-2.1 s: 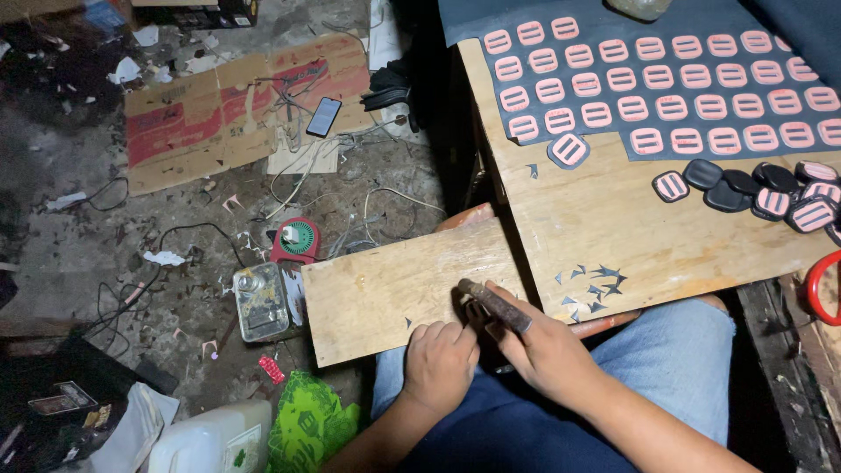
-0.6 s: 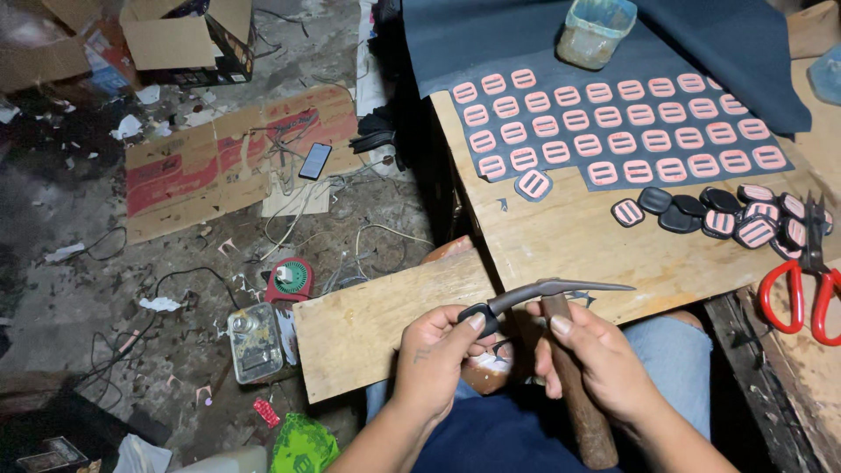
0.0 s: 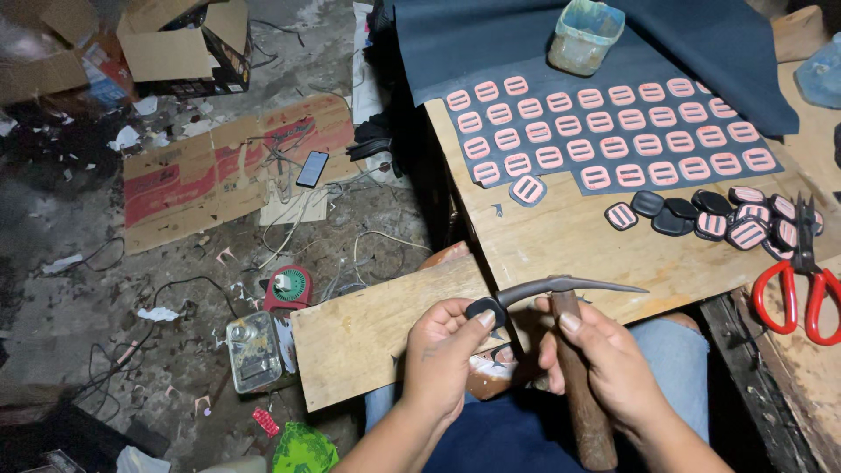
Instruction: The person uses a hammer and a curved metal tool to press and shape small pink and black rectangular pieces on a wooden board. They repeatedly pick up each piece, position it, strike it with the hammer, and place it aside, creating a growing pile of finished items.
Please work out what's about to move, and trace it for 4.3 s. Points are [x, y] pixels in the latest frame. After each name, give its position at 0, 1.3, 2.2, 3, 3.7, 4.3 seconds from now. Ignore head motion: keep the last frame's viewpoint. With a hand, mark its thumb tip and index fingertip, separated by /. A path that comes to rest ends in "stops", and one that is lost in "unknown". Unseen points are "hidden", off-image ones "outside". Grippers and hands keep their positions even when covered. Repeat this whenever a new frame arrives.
wooden-handled hammer: [576, 342] [562, 270] [562, 270] [572, 275] [575, 258] [451, 191]
pink and black buckle piece: [485, 313] [542, 308] hidden hidden hidden hidden
pink and black buckle piece: [527, 191] [527, 191] [524, 188] [469, 259] [481, 229] [477, 237]
left hand: [487, 316]/[480, 306] [506, 334]/[525, 316] [499, 361]/[465, 281] [469, 256]/[470, 249] [479, 225]/[477, 222] [476, 224]/[474, 226]
right hand: [568, 318]/[542, 309] [554, 310]/[541, 299] [524, 200]/[532, 177] [570, 322]/[581, 270] [557, 266]/[561, 240] [482, 218]/[495, 197]

